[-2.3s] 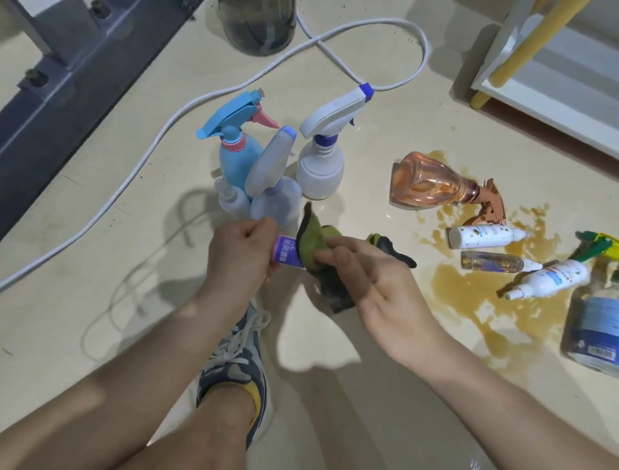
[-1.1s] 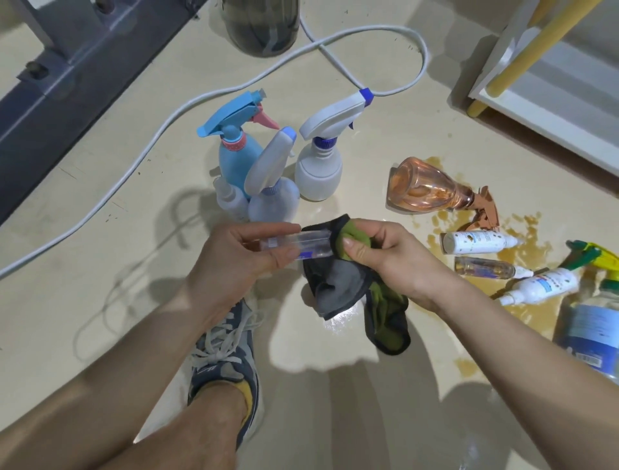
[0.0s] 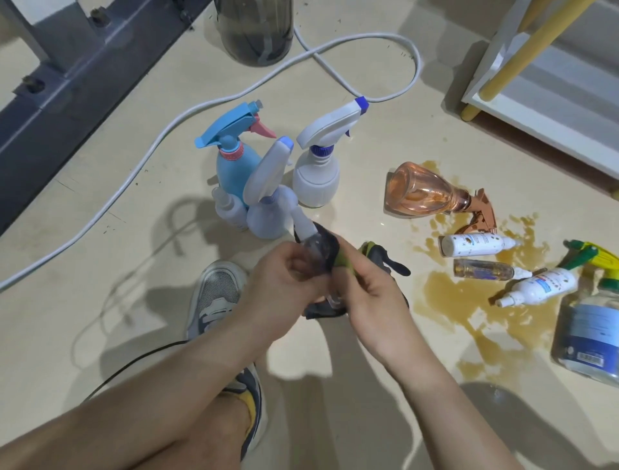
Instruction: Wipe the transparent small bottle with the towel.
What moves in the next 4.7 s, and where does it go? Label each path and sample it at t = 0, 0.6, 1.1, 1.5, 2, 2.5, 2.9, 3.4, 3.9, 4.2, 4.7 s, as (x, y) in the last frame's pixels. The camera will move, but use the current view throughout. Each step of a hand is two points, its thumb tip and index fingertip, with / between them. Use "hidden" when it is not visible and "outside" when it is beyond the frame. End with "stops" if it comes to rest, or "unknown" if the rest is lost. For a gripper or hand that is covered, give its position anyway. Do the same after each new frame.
small clear bottle with purple label: (315, 254) (334, 288) (327, 290) (321, 278) (315, 275) (249, 251) (246, 238) (244, 243) stops
green and dark gray towel: (339, 266) (365, 316) (339, 307) (345, 283) (323, 309) (320, 299) (318, 301) (347, 313) hidden hidden hidden
left hand: (339, 283)/(322, 266) (352, 307)/(341, 289) (335, 304)/(323, 291) (316, 282)/(311, 285) (308, 281)/(301, 276) (248, 248)/(237, 243) (244, 230)/(236, 229) (243, 245)/(230, 225) unknown
right hand: (335, 265)/(317, 234) (350, 251)/(340, 277) (333, 247)/(339, 289) (361, 257)/(340, 260) (331, 251)/(319, 280) (338, 272)/(320, 266) (334, 277)/(314, 266) (372, 281)/(356, 274) unknown

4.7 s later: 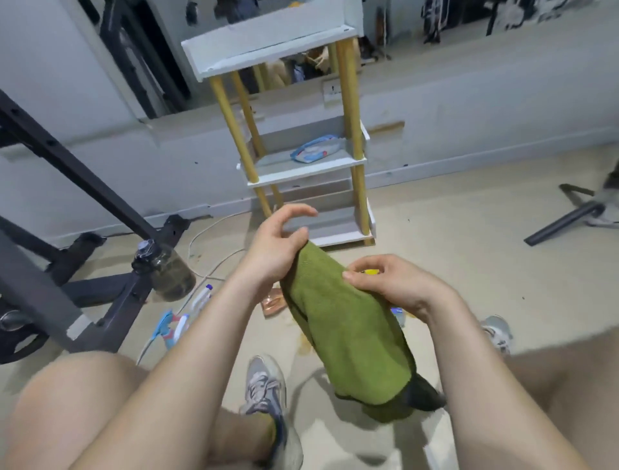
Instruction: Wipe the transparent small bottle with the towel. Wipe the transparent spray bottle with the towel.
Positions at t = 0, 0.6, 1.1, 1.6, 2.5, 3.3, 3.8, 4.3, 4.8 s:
green and dark gray towel: (353, 334) (351, 342) (374, 331) (369, 331) (342, 338) (302, 361) (306, 358) (297, 360) (271, 355)
clear spray bottle with yellow-green trigger: (385, 303) (385, 303) (385, 303) (386, 308) (286, 292) (232, 366) (238, 359) (235, 358) (241, 349)
left hand: (309, 233)/(321, 221) (329, 312)/(320, 324) (376, 309)/(379, 299) (366, 274)/(375, 262) (271, 274)/(259, 275) (203, 369)/(197, 379) (217, 356)/(207, 365) (210, 355)/(206, 361) (198, 350)/(198, 369)
right hand: (338, 277)/(341, 280) (368, 334)/(368, 332) (405, 298)/(403, 296) (406, 308)/(403, 305) (332, 299)/(329, 298) (246, 346)/(240, 347) (260, 338)/(256, 351) (252, 336)/(251, 345) (214, 355)/(205, 352)

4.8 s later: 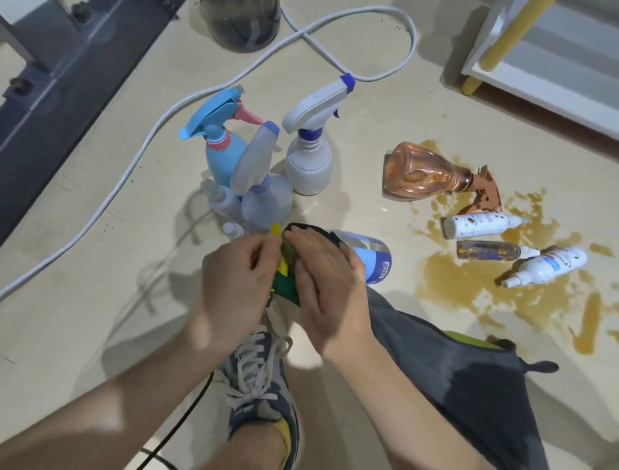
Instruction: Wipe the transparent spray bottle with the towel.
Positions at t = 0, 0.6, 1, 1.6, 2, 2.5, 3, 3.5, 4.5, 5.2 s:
green and dark gray towel: (450, 368) (465, 369) (458, 366) (473, 371) (470, 383) (474, 388) (478, 386) (453, 367) (410, 345) (469, 361)
clear spray bottle with yellow-green trigger: (348, 257) (330, 278) (347, 258) (348, 267) (335, 293) (328, 306) (337, 297) (307, 283) (334, 263) (344, 264)
left hand: (277, 233)/(268, 272) (307, 284)/(299, 288) (274, 246)/(274, 265) (327, 259)/(321, 256) (291, 267)/(313, 263) (312, 287)/(302, 293) (301, 273)/(320, 260) (274, 285)/(279, 281) (296, 245)/(301, 235) (317, 221)/(312, 189)
right hand: (305, 258)/(286, 236) (350, 258)/(329, 266) (319, 262)/(307, 242) (368, 252)/(341, 256) (368, 274)/(343, 270) (356, 277)/(330, 281) (362, 279)/(343, 267) (327, 259)/(310, 256) (354, 222)/(338, 250) (360, 263)/(360, 226)

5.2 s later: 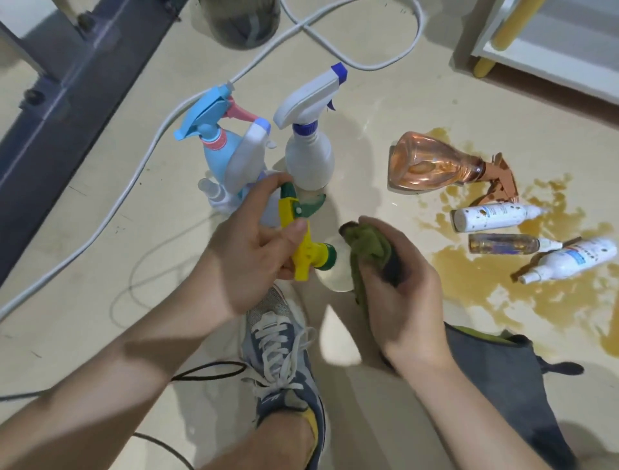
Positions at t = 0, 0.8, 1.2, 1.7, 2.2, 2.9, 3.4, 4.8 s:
green and dark gray towel: (469, 363) (439, 369) (435, 361) (454, 343) (494, 384) (464, 377) (469, 375) (472, 370)
clear spray bottle with yellow-green trigger: (335, 262) (349, 240) (343, 229) (376, 256) (346, 254) (345, 222) (308, 235) (343, 222)
left hand: (307, 218)/(302, 185) (365, 213)/(341, 207) (357, 208)/(340, 197) (367, 205)/(348, 201) (357, 241)/(352, 180) (326, 204)/(346, 182) (289, 208)/(308, 187) (354, 251)/(346, 244)
right hand: (356, 260)/(355, 222) (342, 261)/(344, 261) (348, 232)/(332, 240) (482, 229)/(445, 221) (357, 231)/(337, 203) (323, 290)/(332, 237) (333, 237)/(324, 226) (366, 205)/(365, 199)

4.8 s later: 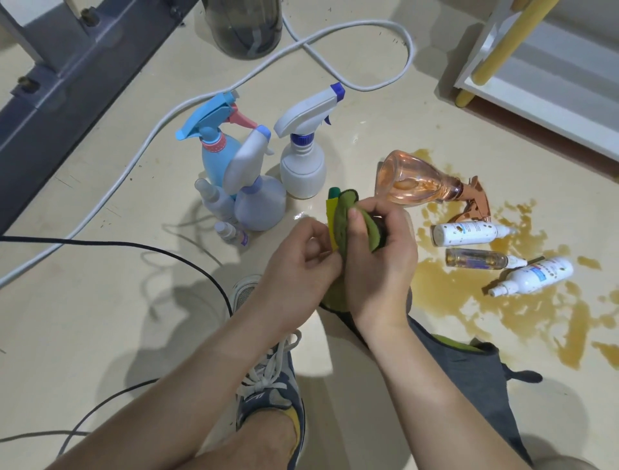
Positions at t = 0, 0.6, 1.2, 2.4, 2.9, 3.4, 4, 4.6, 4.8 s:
green and dark gray towel: (445, 368) (391, 325) (403, 354) (447, 354) (453, 361) (439, 352) (436, 346) (438, 354) (447, 366)
clear spray bottle with yellow-green trigger: (335, 228) (345, 276) (348, 292) (334, 296) (337, 315) (315, 283) (310, 279) (330, 290) (337, 294)
left hand: (343, 256)/(335, 249) (326, 261)/(324, 216) (312, 264)/(327, 232) (294, 277)/(303, 264) (293, 283)/(305, 258) (283, 272)/(292, 253) (271, 265)/(281, 231) (277, 268)/(284, 241) (300, 270)/(316, 241)
right hand: (357, 213)/(356, 208) (407, 209)/(401, 207) (394, 259)/(388, 286) (361, 275)/(345, 278) (369, 302)/(349, 284) (337, 267)/(325, 244) (310, 284)/(316, 250) (359, 274)/(342, 272) (363, 265)/(337, 266)

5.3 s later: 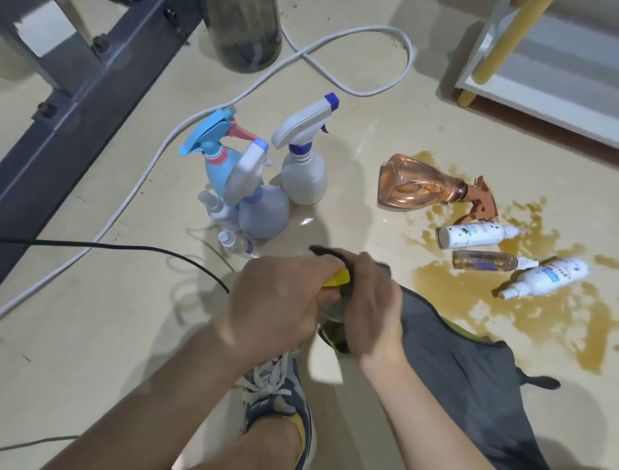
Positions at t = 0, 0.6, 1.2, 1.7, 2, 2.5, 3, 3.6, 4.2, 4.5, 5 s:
green and dark gray towel: (450, 368) (433, 332) (417, 335) (419, 338) (432, 355) (377, 319) (447, 382) (437, 377) (425, 353) (407, 318) (379, 319)
clear spray bottle with yellow-green trigger: (334, 296) (301, 300) (297, 294) (300, 260) (311, 247) (318, 250) (315, 266) (322, 197) (300, 210) (280, 240) (245, 255)
left hand: (339, 289)/(337, 282) (282, 324)/(307, 329) (297, 298)/(319, 283) (315, 253)/(321, 220) (305, 266)/(324, 227) (338, 236)/(359, 210) (316, 219)/(327, 239) (326, 194)/(345, 182) (305, 206)/(318, 202) (283, 243)/(294, 226) (240, 257)/(250, 252)
right hand: (351, 260)/(326, 267) (300, 257)/(298, 280) (323, 249)/(306, 242) (329, 230)/(314, 224) (337, 244)/(326, 232) (332, 175)/(313, 189) (328, 212)/(309, 207) (336, 206)/(314, 221) (315, 209)/(298, 220) (332, 210)/(307, 216) (285, 229)/(265, 225)

